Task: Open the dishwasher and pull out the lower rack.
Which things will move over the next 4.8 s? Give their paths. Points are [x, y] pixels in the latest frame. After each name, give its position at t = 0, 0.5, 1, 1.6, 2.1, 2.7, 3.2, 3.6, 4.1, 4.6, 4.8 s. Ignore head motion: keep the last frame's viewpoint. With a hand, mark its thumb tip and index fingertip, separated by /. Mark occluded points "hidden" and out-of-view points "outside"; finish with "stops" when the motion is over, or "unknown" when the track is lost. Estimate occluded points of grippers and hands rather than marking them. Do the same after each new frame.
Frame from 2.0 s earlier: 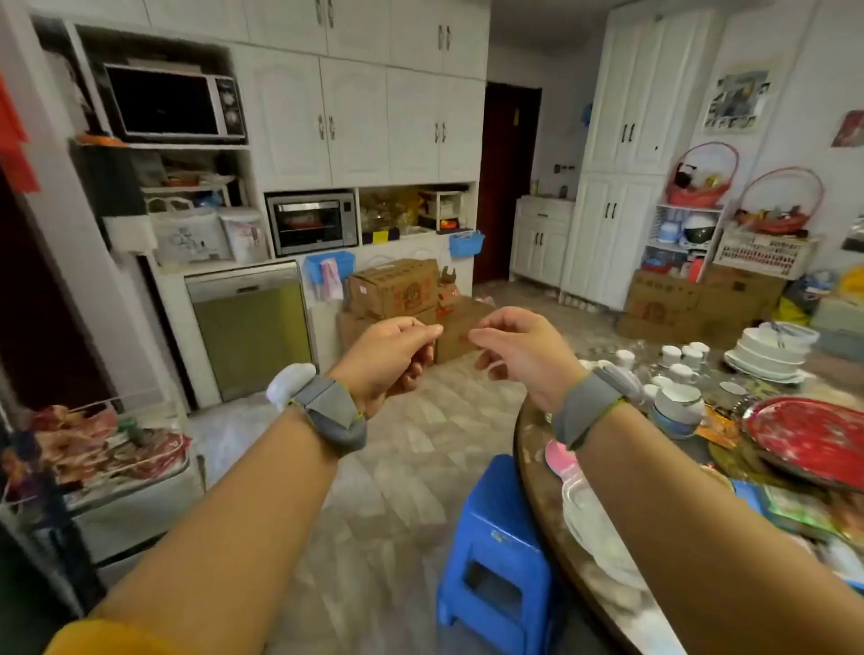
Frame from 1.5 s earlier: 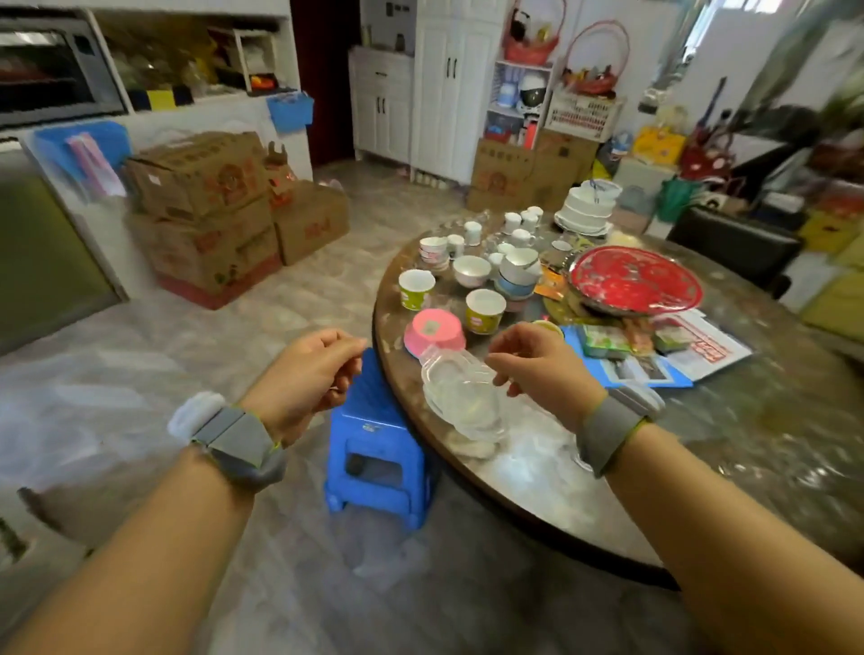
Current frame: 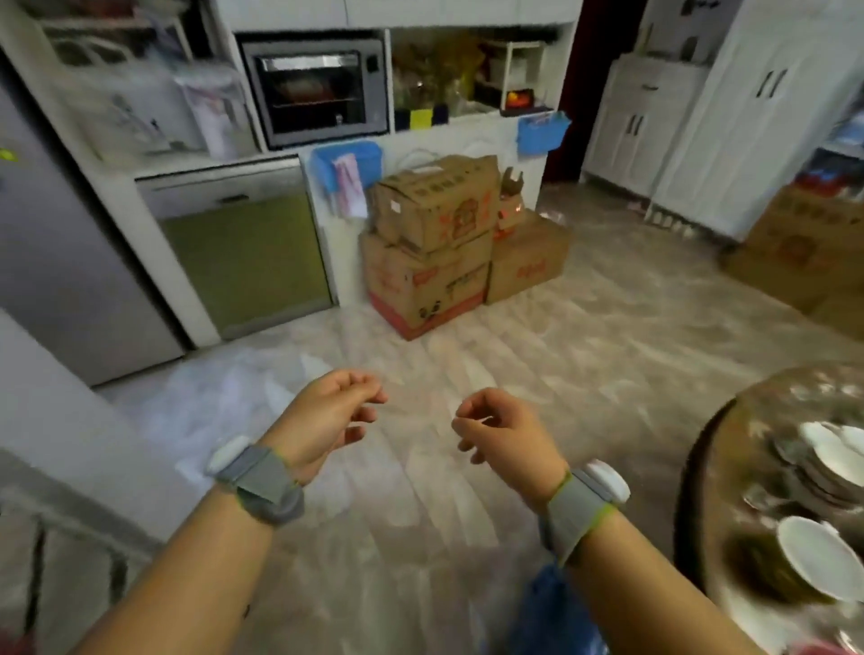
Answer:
dishwasher door: [246, 254] [246, 254] [246, 254] [246, 254] [238, 257] [237, 258] [243, 259] [253, 256] [256, 260] [259, 286] [264, 295]
left hand: [376, 382]/[384, 384] [268, 237]/[269, 237] [213, 180]/[218, 182] [210, 180]/[213, 181] [204, 195]/[207, 175] [199, 194]/[200, 173] [204, 198]/[203, 180] [205, 198]/[206, 194] [211, 216]/[213, 209] [231, 246]/[231, 247] [239, 267]/[239, 266]
right hand: [456, 424]/[459, 422] [315, 248]/[318, 248] [256, 178]/[254, 175] [223, 166]/[225, 170] [222, 166]/[223, 185] [220, 162]/[220, 187] [221, 173]/[222, 191] [226, 181]/[231, 180] [249, 201]/[244, 197] [257, 235]/[260, 238] [269, 259]/[269, 263]

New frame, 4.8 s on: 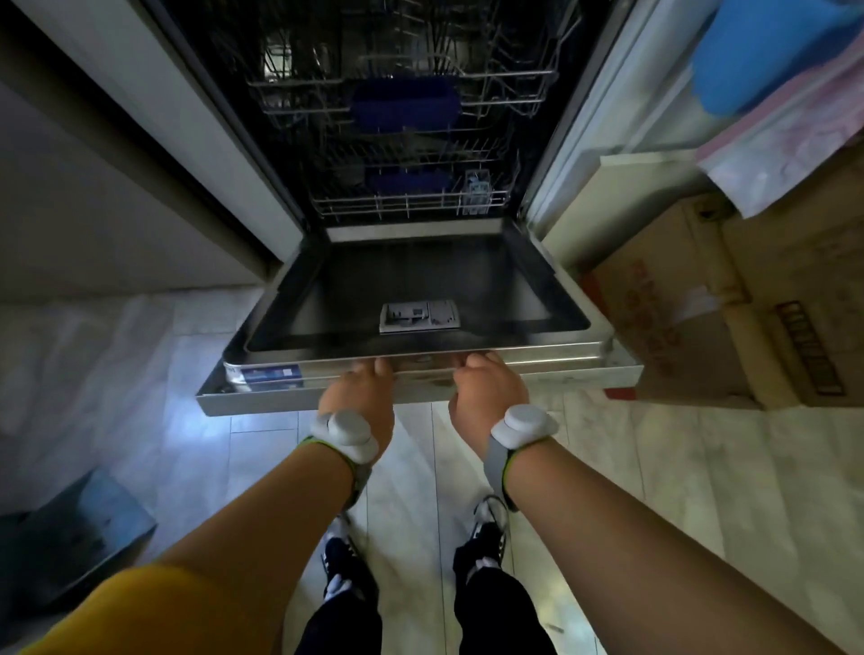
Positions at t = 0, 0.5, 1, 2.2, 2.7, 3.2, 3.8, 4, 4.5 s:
dishwasher door: [416, 304] [424, 342] [424, 341] [416, 342] stops
narrow gray rinse-aid lid: [443, 315] [443, 315] [443, 315] [443, 315] [443, 315] [443, 315] [443, 315] [443, 315] [425, 439]
left hand: [377, 393]/[380, 370] [395, 487]/[394, 478] [406, 498]/[402, 480] [422, 462]/[417, 465] [412, 393]/[413, 383] [418, 397]/[417, 396] stops
right hand: [463, 391]/[458, 382] [447, 481]/[453, 464] [442, 496]/[451, 481] [442, 449]/[449, 457] [433, 427]/[428, 387] [440, 431]/[427, 390] [441, 430]/[431, 395] [441, 431]/[433, 403] [444, 428]/[445, 429]

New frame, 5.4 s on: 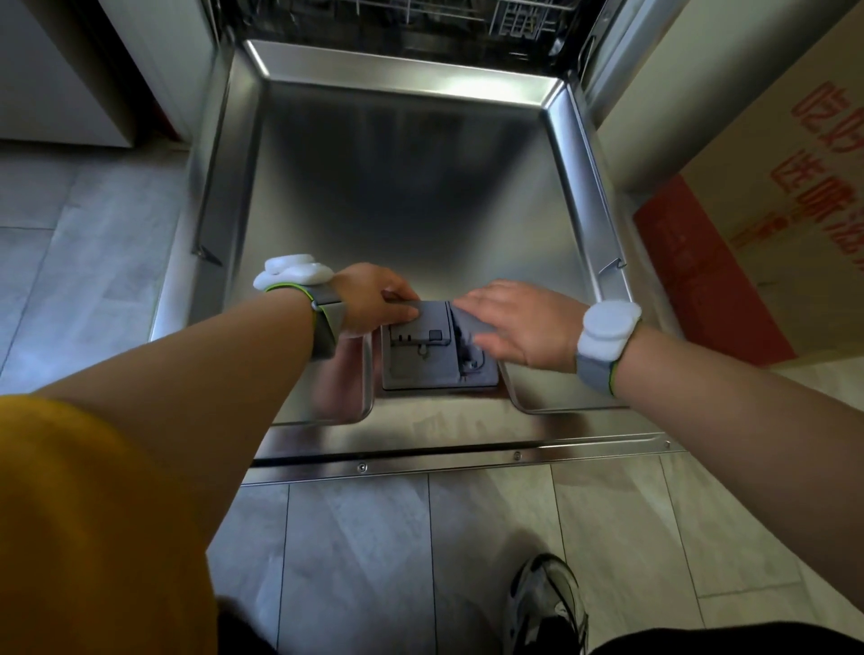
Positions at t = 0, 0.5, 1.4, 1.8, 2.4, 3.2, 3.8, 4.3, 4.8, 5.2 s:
narrow gray rinse-aid lid: [470, 331] [472, 291] [474, 347] [473, 346] [475, 368] stops
gray detergent compartment lid: [421, 321] [421, 321] [421, 321] [421, 321] [421, 321] [415, 321] [421, 356] [419, 324] stops
left hand: [413, 311]/[420, 304] [412, 315]/[419, 310] [411, 315]/[418, 308] [411, 315]/[418, 308] [391, 337]/[404, 308] [385, 338]/[400, 309] [374, 343]/[398, 307] [361, 340]/[395, 307] [366, 319]/[401, 304] [391, 229]/[405, 221]
right hand: [466, 336]/[460, 300] [474, 260]/[462, 293] [463, 370]/[457, 311] [460, 374]/[454, 300] [418, 344]/[412, 300] [434, 347]/[411, 303] [424, 382]/[416, 294] [413, 341]/[415, 299] [413, 343]/[411, 306] [421, 221]/[425, 203]

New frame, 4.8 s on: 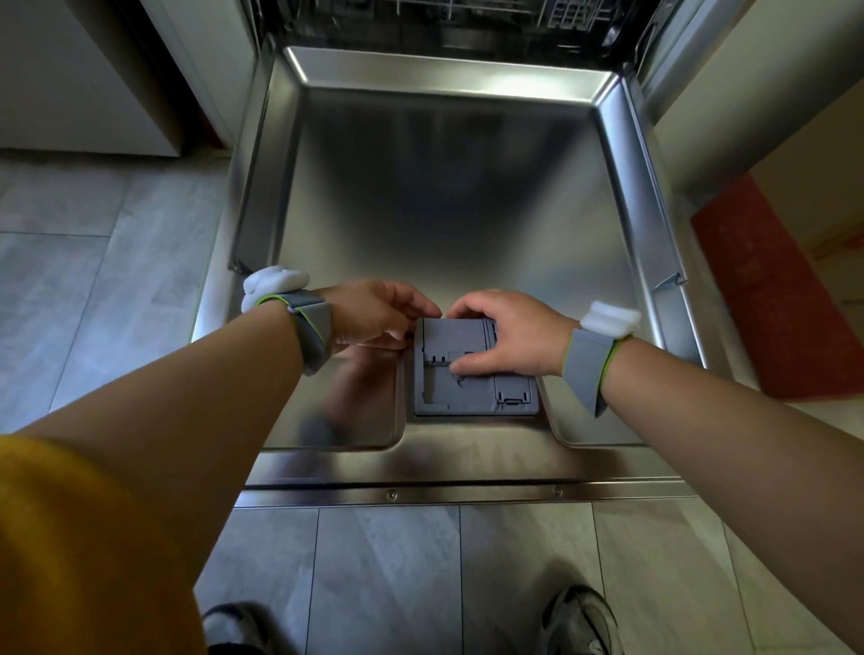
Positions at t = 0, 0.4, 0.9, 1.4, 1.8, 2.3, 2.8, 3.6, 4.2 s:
lower wire dish rack: [456, 9] [456, 9] [456, 9] outside outside outside [506, 8] [508, 126] [541, 64]
left hand: [399, 335]/[436, 319] [428, 242]/[443, 232] outside outside [447, 42]/outside [460, 140]/[462, 23] [457, 232]/[472, 113] [420, 342]/[465, 250] [451, 325]/[466, 310]
right hand: [447, 363]/[447, 322] [460, 234]/[464, 214] outside outside [503, 38]/outside [511, 127]/[530, 41] [550, 229]/[556, 141] [561, 353]/[565, 241] [582, 229]/[590, 202]

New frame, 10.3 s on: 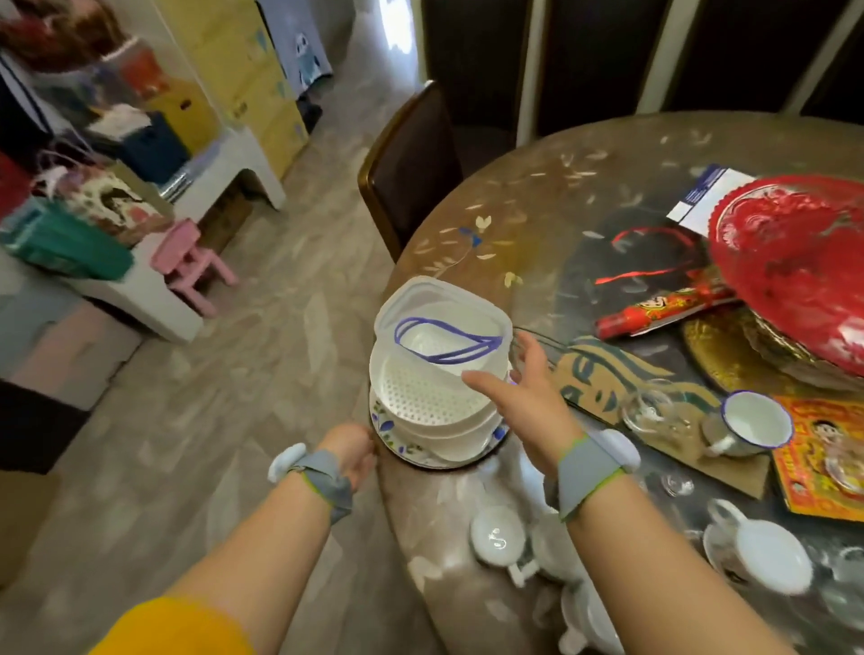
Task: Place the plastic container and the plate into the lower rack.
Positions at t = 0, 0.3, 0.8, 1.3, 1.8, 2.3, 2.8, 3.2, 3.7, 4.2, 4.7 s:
stack of floral plates and plastic containers: [440, 374] [442, 373] [445, 350] [664, 346] hidden hidden hidden hidden hidden hidden hidden
left hand: [374, 439]/[383, 433] [393, 425]/[395, 421] [386, 392]/[392, 379] [510, 383]/[549, 338] unknown
right hand: [462, 370]/[512, 325] [467, 324]/[498, 304] [489, 332]/[498, 296] outside unknown

